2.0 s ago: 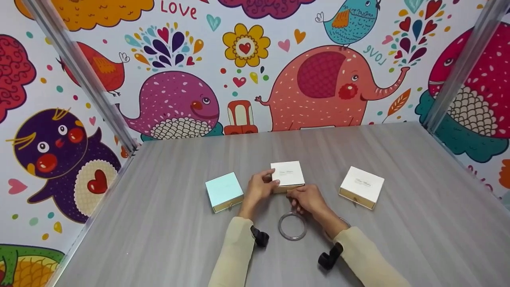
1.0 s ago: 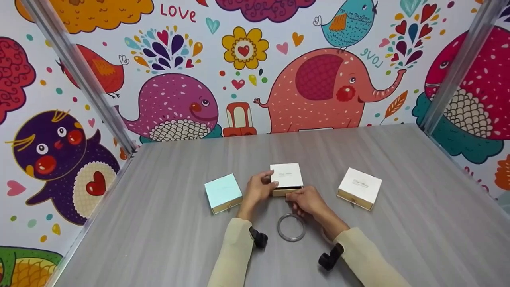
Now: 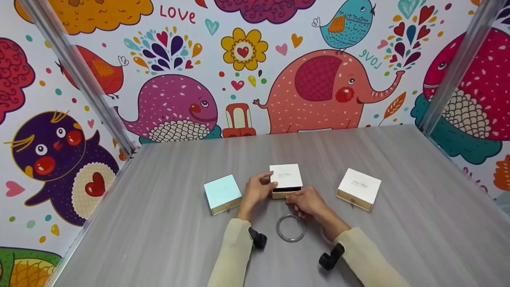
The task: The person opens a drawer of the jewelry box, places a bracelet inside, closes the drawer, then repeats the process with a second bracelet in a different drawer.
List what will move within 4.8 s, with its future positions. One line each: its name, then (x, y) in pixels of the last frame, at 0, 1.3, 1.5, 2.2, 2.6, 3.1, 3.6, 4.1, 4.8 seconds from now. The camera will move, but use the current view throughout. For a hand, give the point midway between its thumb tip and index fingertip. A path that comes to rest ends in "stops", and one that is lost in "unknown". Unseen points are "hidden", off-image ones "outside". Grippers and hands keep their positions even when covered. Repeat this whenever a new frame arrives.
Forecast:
right hand: (287, 206) (289, 210) (289, 211) (294, 216) (296, 219) (297, 218) (298, 219) (297, 222) (297, 224)

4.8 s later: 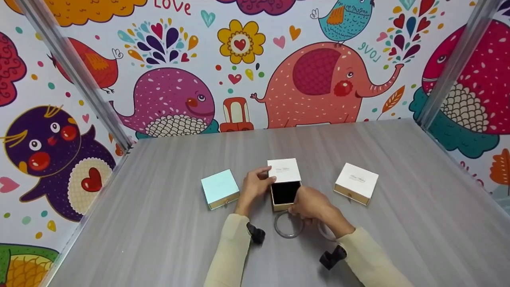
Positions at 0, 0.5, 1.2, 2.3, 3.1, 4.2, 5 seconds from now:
translucent gray bangle bracelet: (288, 224) (288, 224) (288, 224) (291, 230) (288, 221) (284, 198) (284, 193)
right hand: (295, 219) (297, 210) (296, 221) (300, 225) (297, 218) (297, 199) (297, 195)

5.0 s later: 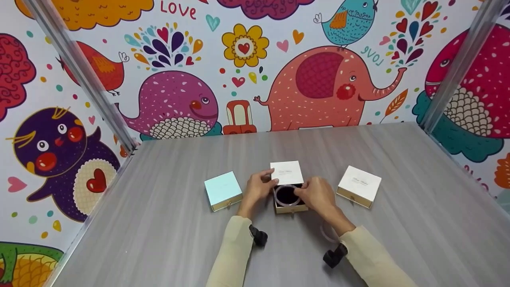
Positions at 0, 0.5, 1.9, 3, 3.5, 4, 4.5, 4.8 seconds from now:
right hand: (300, 198) (301, 197) (301, 198) (294, 201) (292, 216) (292, 219) stops

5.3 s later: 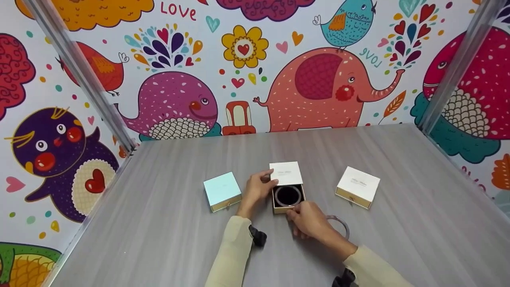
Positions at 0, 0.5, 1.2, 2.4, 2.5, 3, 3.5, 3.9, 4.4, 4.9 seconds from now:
right hand: (288, 221) (288, 221) (287, 219) (287, 213) (286, 213) (286, 212) (286, 211) (286, 210) (285, 208) (285, 205)

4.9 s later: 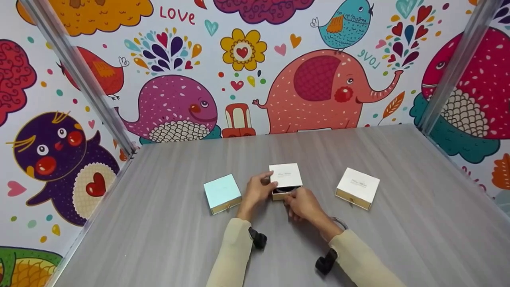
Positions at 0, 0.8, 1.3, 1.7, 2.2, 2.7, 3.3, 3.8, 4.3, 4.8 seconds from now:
right hand: (285, 207) (284, 205) (284, 204) (285, 204) (284, 202) (284, 201) (284, 201) (284, 201) (290, 199) (309, 189)

